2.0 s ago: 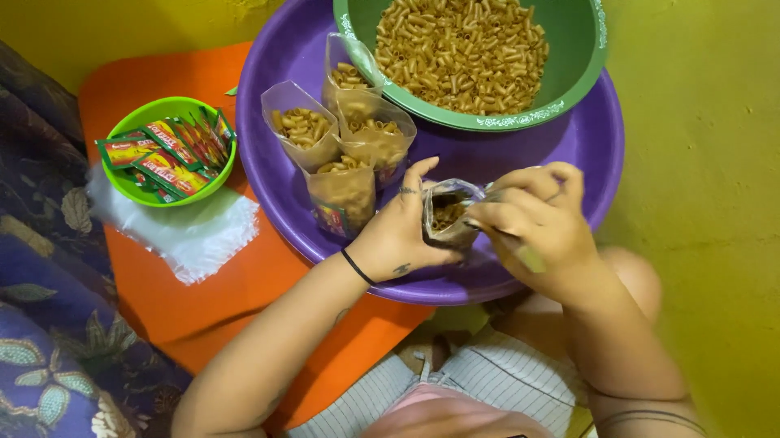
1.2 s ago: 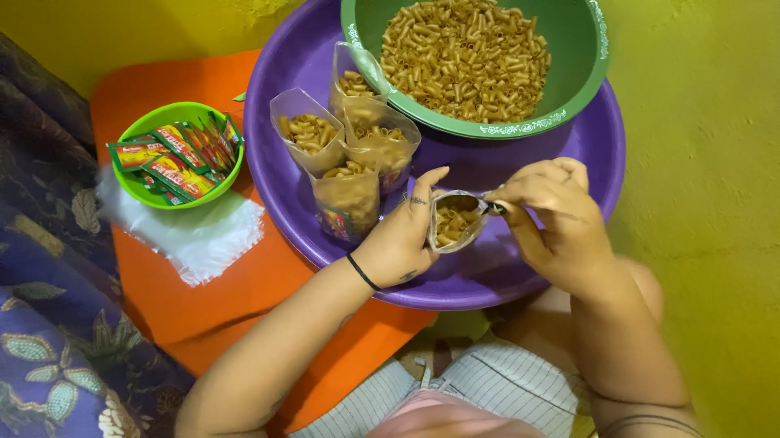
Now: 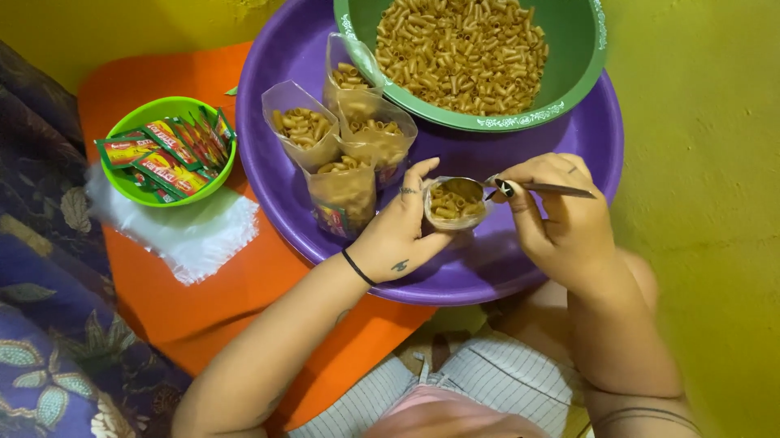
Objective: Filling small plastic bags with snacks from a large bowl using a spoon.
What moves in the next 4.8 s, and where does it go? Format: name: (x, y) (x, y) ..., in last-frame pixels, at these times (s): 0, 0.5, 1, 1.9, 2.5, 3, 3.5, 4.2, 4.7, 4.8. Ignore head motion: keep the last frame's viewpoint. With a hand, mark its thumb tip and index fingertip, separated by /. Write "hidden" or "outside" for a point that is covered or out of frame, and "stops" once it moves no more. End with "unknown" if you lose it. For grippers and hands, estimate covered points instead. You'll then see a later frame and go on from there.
metal spoon: (502, 186) (474, 211) (496, 192) (490, 38) (543, 44) (572, 93) (518, 38) outside (510, 11) (505, 30)
left hand: (450, 232)/(441, 158) (435, 248)/(440, 162) (438, 239)/(442, 157) (441, 269)/(436, 163) (453, 260)/(431, 164) (453, 256)/(429, 163) (454, 257)/(429, 165) (455, 256)/(435, 167) (444, 251)/(437, 168) (431, 246)/(437, 165)
right hand: (510, 181)/(499, 186) (475, 210)/(476, 214) (497, 192)/(490, 193) (503, 31)/(494, 44) (558, 25)/(550, 24) (572, 82)/(559, 82) (531, 51)/(527, 49) outside (529, 18)/(521, 0) (517, 29)/(514, 25)

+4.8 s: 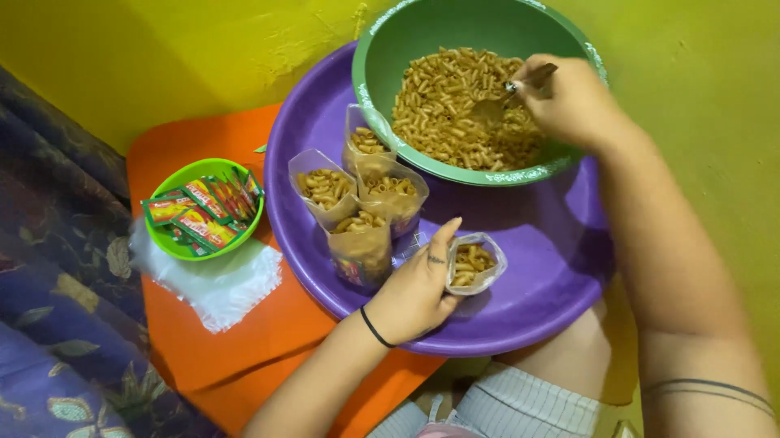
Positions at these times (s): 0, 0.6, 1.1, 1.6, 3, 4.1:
metal spoon: (512, 94) (542, 97) (568, 200) (488, 261) (488, 257) (483, 272)
left hand: (451, 297)/(454, 220) (466, 299)/(451, 216) (469, 307)/(444, 212) (461, 315)/(446, 212) (455, 299)/(446, 216) (456, 302)/(449, 218)
right hand: (523, 92)/(520, 89) (555, 82)/(545, 90) (571, 201)/(576, 192) (490, 262)/(487, 266) (476, 255)/(474, 257) (492, 278)/(484, 270)

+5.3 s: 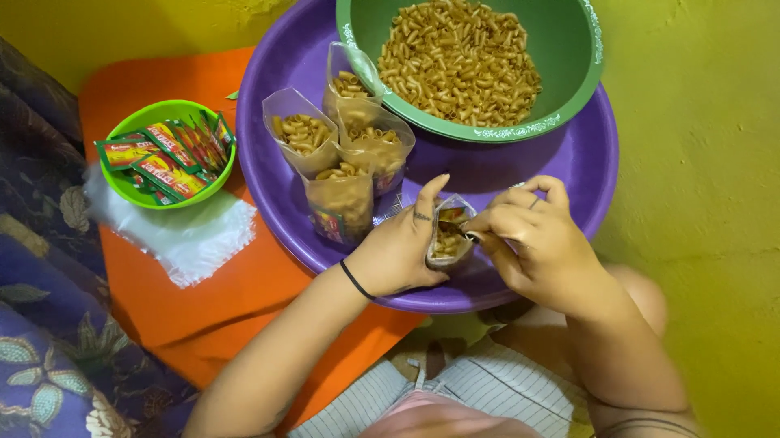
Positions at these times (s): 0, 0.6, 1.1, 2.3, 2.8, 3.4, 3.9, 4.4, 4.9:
metal spoon: (469, 229) (472, 222) (494, 208) (501, 204) (466, 227) (504, 204) (481, 237) (508, 212) (486, 231)
left hand: (438, 279)/(440, 176) (424, 256)/(443, 175) (446, 253)/(437, 171) (452, 249)/(431, 169) (438, 256)/(443, 166) (456, 246)/(435, 170) (445, 257)/(436, 171) stops
right hand: (485, 240)/(474, 229) (474, 224)/(470, 222) (503, 212)/(495, 211) (515, 217)/(499, 209) (467, 233)/(463, 230) (509, 213)/(507, 211) (486, 238)/(476, 231) (519, 216)/(506, 213) (489, 239)/(478, 227)

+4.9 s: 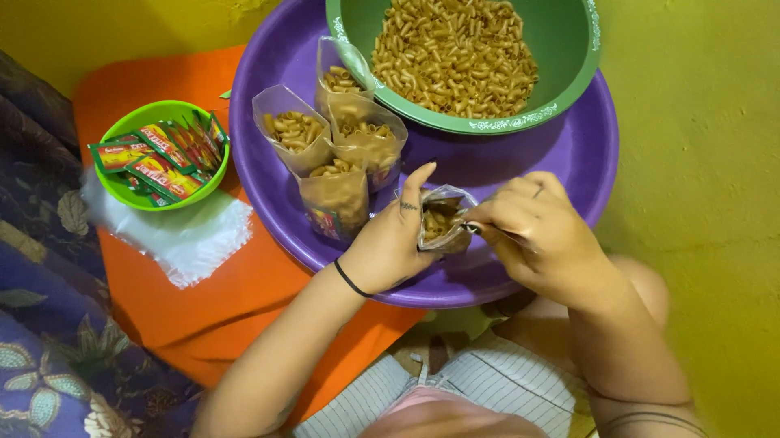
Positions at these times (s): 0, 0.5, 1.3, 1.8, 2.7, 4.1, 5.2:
metal spoon: (480, 223) (502, 194) (485, 216) (500, 201) (490, 214) (576, 184) (511, 180)
left hand: (442, 251)/(427, 165) (423, 248)/(438, 161) (426, 253)/(429, 161) (427, 246)/(432, 162) (422, 243)/(437, 167) (434, 239)/(443, 188) (420, 209)/(455, 189)
right hand: (483, 231)/(472, 219) (494, 195)/(487, 200) (485, 225)/(465, 216) (494, 209)/(489, 201) (492, 221)/(484, 214) (566, 195)/(549, 177) (502, 191)/(481, 175)

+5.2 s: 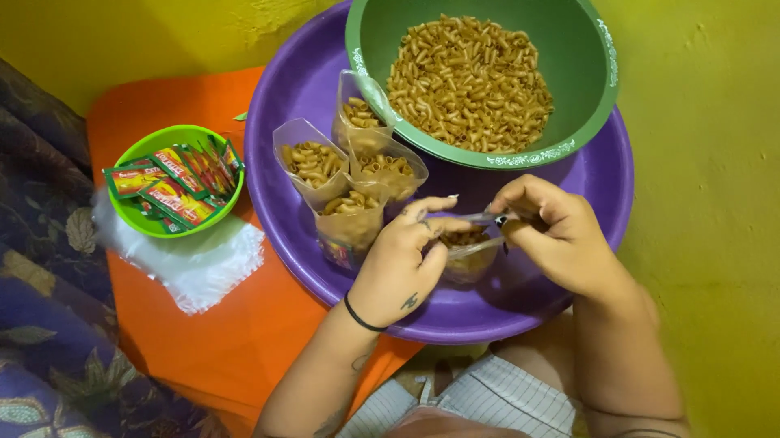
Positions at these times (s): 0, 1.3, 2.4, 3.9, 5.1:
metal spoon: (526, 220) (548, 235) (517, 247) (528, 232) (517, 120)
small clear plastic snack bag: (468, 248) (478, 238) (458, 236) (467, 244) (467, 248)
left hand: (434, 248)/(470, 231) (451, 243)/(440, 249) (426, 222)/(432, 225) (432, 243)/(469, 217) (432, 254)/(468, 225)
right hand: (517, 230)/(496, 214) (518, 205)/(512, 217) (478, 240)/(479, 235) (495, 241)/(501, 224) (548, 109)/(531, 111)

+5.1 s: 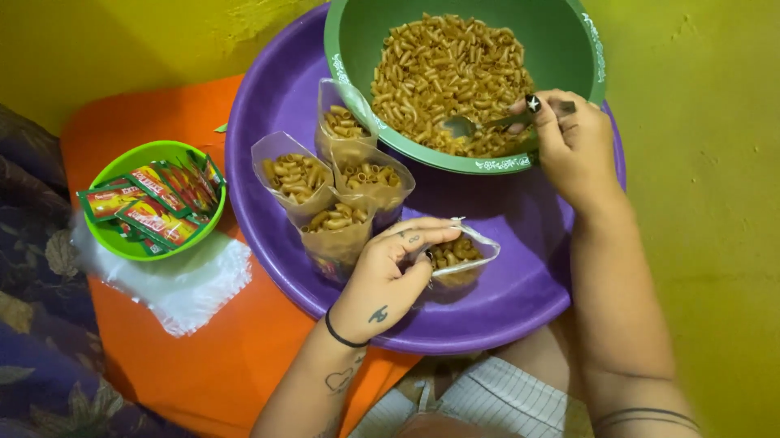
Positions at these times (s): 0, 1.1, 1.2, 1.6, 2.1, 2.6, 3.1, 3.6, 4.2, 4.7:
metal spoon: (506, 120) (564, 125) (550, 116) (524, 129) (562, 152) (554, 241) (502, 259) (506, 274) (506, 263) (505, 255)
left hand: (422, 266)/(459, 235) (424, 264)/(455, 229) (424, 263)/(455, 229) (426, 265)/(459, 230) (425, 265)/(456, 230) (422, 264)/(454, 227) (452, 286)/(430, 203) (441, 292)/(436, 201) (439, 284)/(432, 206) (444, 286)/(432, 199)
right hand: (537, 107)/(520, 110) (609, 127)/(603, 116) (585, 124)/(570, 110) (569, 106)/(551, 112) (624, 127)/(611, 128) (591, 258)/(588, 245) (528, 285)/(515, 274) (518, 290)/(508, 283) (527, 282)/(514, 272) (534, 276)/(522, 271)

